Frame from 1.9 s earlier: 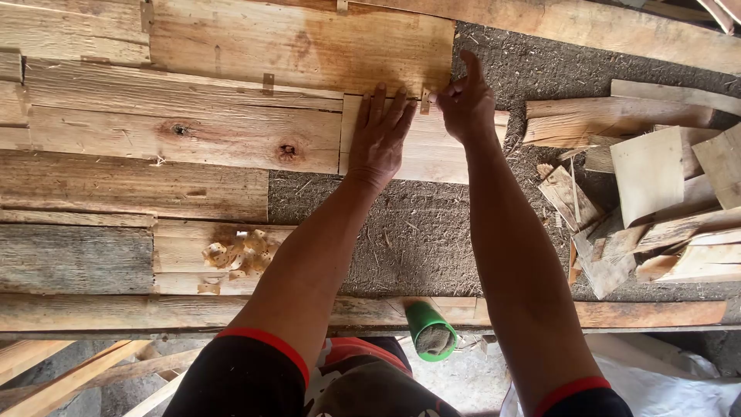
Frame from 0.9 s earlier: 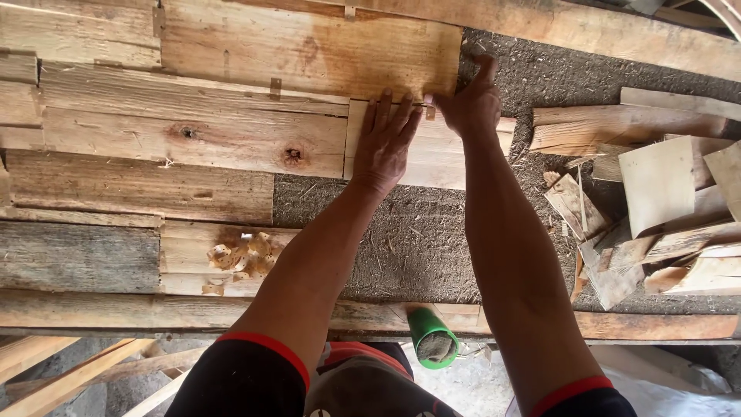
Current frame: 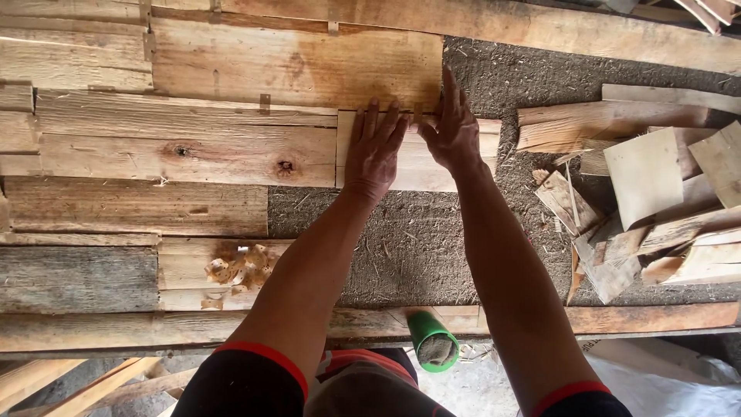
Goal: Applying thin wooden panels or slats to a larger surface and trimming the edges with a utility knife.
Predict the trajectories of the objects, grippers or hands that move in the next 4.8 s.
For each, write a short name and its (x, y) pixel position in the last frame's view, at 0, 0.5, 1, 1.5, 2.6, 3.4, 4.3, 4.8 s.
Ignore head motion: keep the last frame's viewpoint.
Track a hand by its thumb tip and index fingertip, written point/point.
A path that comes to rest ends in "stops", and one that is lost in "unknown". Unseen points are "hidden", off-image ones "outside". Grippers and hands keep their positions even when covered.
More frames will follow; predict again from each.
left hand: (390, 140)/(407, 110) (383, 137)/(407, 110) (390, 141)/(409, 112) (374, 139)/(407, 121) (360, 178)/(375, 156) (337, 346)/(335, 341) (223, 307)/(226, 305) (217, 302)/(222, 303)
right hand: (414, 126)/(451, 60) (421, 107)/(478, 54) (424, 124)/(458, 73) (437, 183)/(437, 169) (475, 232)/(475, 205) (491, 401)/(495, 384) (488, 405)/(491, 387) outside/(474, 409)

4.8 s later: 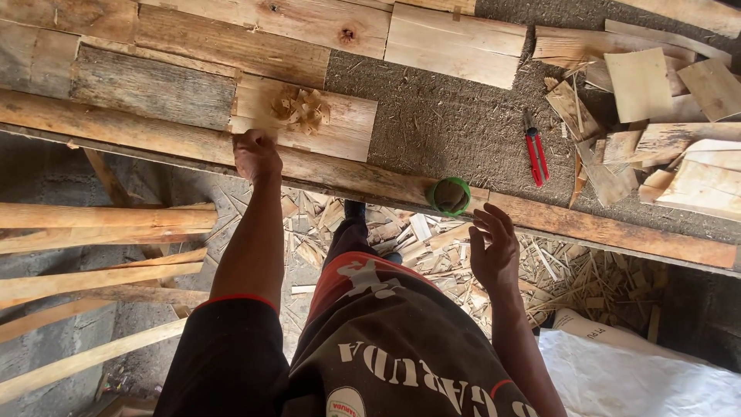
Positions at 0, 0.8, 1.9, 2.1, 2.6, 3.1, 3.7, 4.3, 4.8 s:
small strip of brown tape: hidden (432, 213) (446, 209) (451, 195) (448, 183) (450, 186) (453, 178) stops
left hand: (262, 137)/(266, 139) (435, 212)/(436, 207) (444, 209)/(441, 206) (446, 194)/(445, 192) (448, 180)/(426, 161) (447, 178)/(420, 163) (442, 172)/(433, 164) (443, 173)/(439, 155) (441, 169)/(433, 149)
right hand: (474, 229)/(477, 212) (435, 220)/(437, 205) (452, 214)/(453, 213) (458, 198)/(461, 196) (460, 185)/(472, 179) (461, 190)/(475, 182) (464, 181)/(478, 172) (458, 171)/(470, 165) (455, 172)/(462, 167)

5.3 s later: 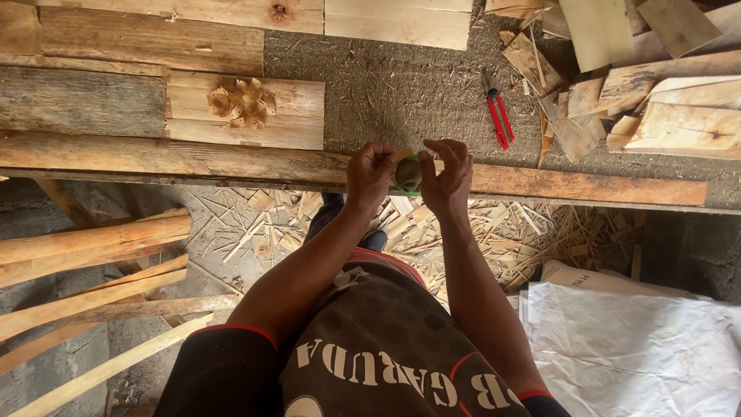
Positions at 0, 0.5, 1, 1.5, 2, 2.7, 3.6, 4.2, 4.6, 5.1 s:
small strip of brown tape: (404, 154) (390, 105) (382, 13) (372, 10) outside outside outside outside stops
left hand: (395, 155)/(395, 149) (387, 108)/(383, 105) (350, 31)/outside (354, 28)/outside (353, 18)/outside (350, 11)/outside (350, 13)/outside (349, 15)/outside (347, 14)/outside (351, 13)/outside
right hand: (427, 152)/(430, 143) (398, 101)/(398, 101) (382, 20)/(383, 19) (376, 14)/(377, 9) outside outside outside outside outside outside

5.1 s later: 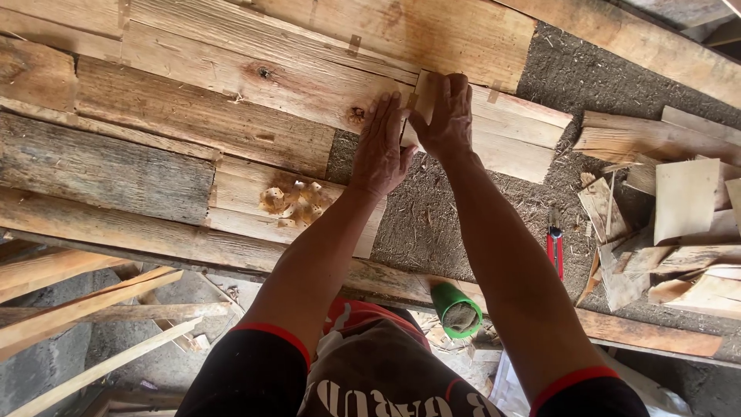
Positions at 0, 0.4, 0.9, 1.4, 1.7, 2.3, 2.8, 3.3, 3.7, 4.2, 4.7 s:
green plastic cup: (456, 310) (456, 310) (456, 310) (456, 310) (448, 327) (470, 324) (485, 330) (494, 359) stops
small strip of brown tape: (410, 104) (411, 138) stops
left hand: (419, 141)/(403, 103) (416, 143)/(416, 106) (408, 144)/(415, 116) (393, 140)/(396, 116) (384, 137)/(387, 116) (379, 135)/(383, 116) (382, 138)/(384, 113) (366, 126)/(379, 120) (378, 124)/(382, 123) (373, 152)/(386, 123) (396, 258)/(395, 229)
right hand: (403, 111)/(433, 74) (435, 111)/(435, 82) (511, 254)/(530, 230) (421, 349)/(490, 336) (426, 341)/(483, 328) (449, 325)/(497, 321) (457, 327)/(519, 322) (464, 335)/(542, 330) (504, 343)/(571, 341) (581, 319)/(619, 330) (648, 298)/(647, 321)

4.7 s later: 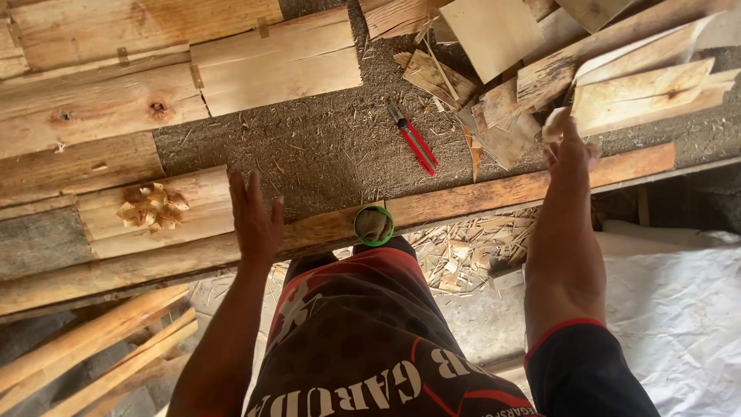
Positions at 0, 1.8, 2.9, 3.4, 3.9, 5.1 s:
red utility knife: (415, 144) (415, 144) (451, 155) (454, 144) (464, 138) (221, 188)
cracked veneer slat with a dark knot: (640, 96) (599, 12) (351, 48) stops
left hand: (280, 195)/(250, 168) (288, 204)/(260, 189) (283, 211)/(262, 183) (285, 204)/(256, 182) (284, 203)/(257, 184) (286, 196)/(261, 180)
right hand: (565, 117)/(587, 142) (709, 115)/(701, 95) (461, 132)/(485, 107) (463, 155)/(486, 125) (502, 143)/(503, 127) (280, 164)/(242, 167)

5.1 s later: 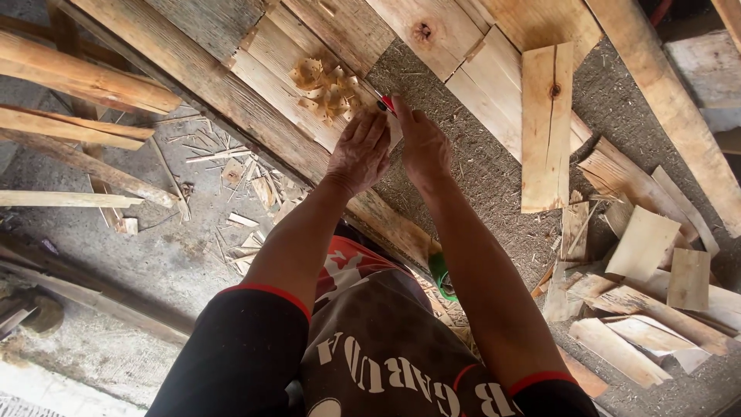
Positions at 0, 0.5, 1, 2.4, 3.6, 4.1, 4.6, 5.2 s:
red utility knife: (390, 105) (384, 100) (384, 102) (411, 126) (427, 135) (389, 106) (390, 107) (425, 147)
right hand: (420, 133)/(395, 98) (417, 128)/(391, 95) (415, 129)/(392, 97) (437, 155)/(417, 123) (456, 159)/(436, 130) (423, 135)/(399, 100) (421, 137)/(401, 106) (447, 172)/(434, 145)

